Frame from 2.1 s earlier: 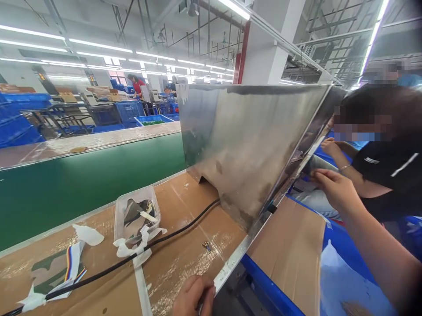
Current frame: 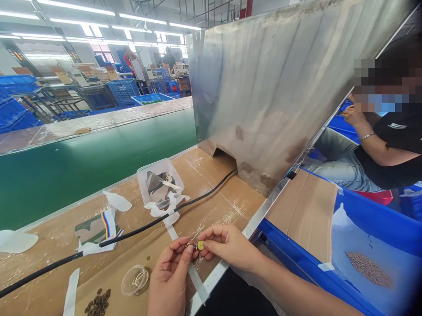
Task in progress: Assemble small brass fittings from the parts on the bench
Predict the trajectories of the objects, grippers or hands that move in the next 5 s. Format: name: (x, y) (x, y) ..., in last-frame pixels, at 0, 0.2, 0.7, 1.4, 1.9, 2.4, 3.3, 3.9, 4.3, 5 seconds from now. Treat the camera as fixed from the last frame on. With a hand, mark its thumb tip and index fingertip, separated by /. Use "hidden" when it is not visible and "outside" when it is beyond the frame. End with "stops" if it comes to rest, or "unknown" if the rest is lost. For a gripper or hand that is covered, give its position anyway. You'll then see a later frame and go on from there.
small metal fitting with blue tip: (192, 247) (192, 247) (194, 245) (200, 237) (204, 233) (201, 239) (200, 240) (201, 243) (201, 249) (200, 251)
right hand: (200, 244)/(198, 242) (198, 246)/(197, 241) (197, 255)/(195, 243) (194, 247)/(192, 236) (197, 240)/(199, 232) (197, 242)/(202, 239) (196, 238)/(202, 237) (198, 247)/(202, 242) (199, 253)/(202, 250) (202, 252)/(201, 253)

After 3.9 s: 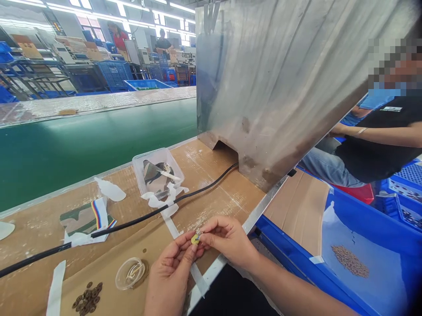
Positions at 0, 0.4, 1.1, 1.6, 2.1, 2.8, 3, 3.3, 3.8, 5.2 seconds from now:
small yellow round cap: (194, 240) (193, 240) (195, 241) (196, 241) (196, 243) (198, 246) (198, 247) (199, 248) (199, 247) (195, 241)
small metal fitting with blue tip: (198, 236) (198, 241) (199, 242) (199, 242) (199, 244) (202, 244) (202, 245) (203, 246) (203, 246) (200, 242)
left hand: (196, 243)/(195, 233) (196, 246)/(193, 233) (197, 246)/(194, 236) (196, 247)/(194, 239) (197, 250)/(194, 241) (199, 256)/(198, 245) (198, 255)/(199, 244) (197, 256)/(198, 245) (195, 256)/(197, 242) (195, 248)/(193, 239)
right hand: (200, 240)/(203, 235) (200, 247)/(204, 244) (203, 246)/(203, 247) (203, 248)/(202, 252) (203, 250)/(202, 256) (205, 250)/(204, 256) (204, 250)/(205, 256) (206, 251)/(207, 256) (207, 250)/(208, 256) (205, 247)/(201, 246)

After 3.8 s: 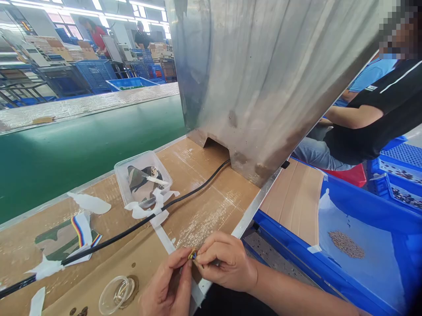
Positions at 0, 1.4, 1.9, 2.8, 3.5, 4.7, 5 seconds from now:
right hand: (198, 260)/(200, 267) (196, 257)/(192, 257) (199, 256)/(191, 257) (200, 261)/(190, 262) (197, 260)/(191, 260) (195, 260)/(195, 264) (196, 260)/(196, 264)

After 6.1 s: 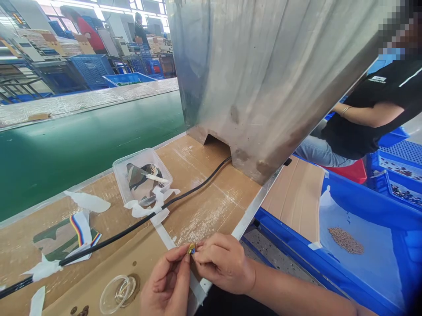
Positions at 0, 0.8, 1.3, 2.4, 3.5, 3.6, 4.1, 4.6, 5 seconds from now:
left hand: (194, 260)/(189, 249) (189, 258)/(186, 248) (186, 256)/(184, 246) (184, 255)/(182, 243) (185, 254)/(184, 242) stops

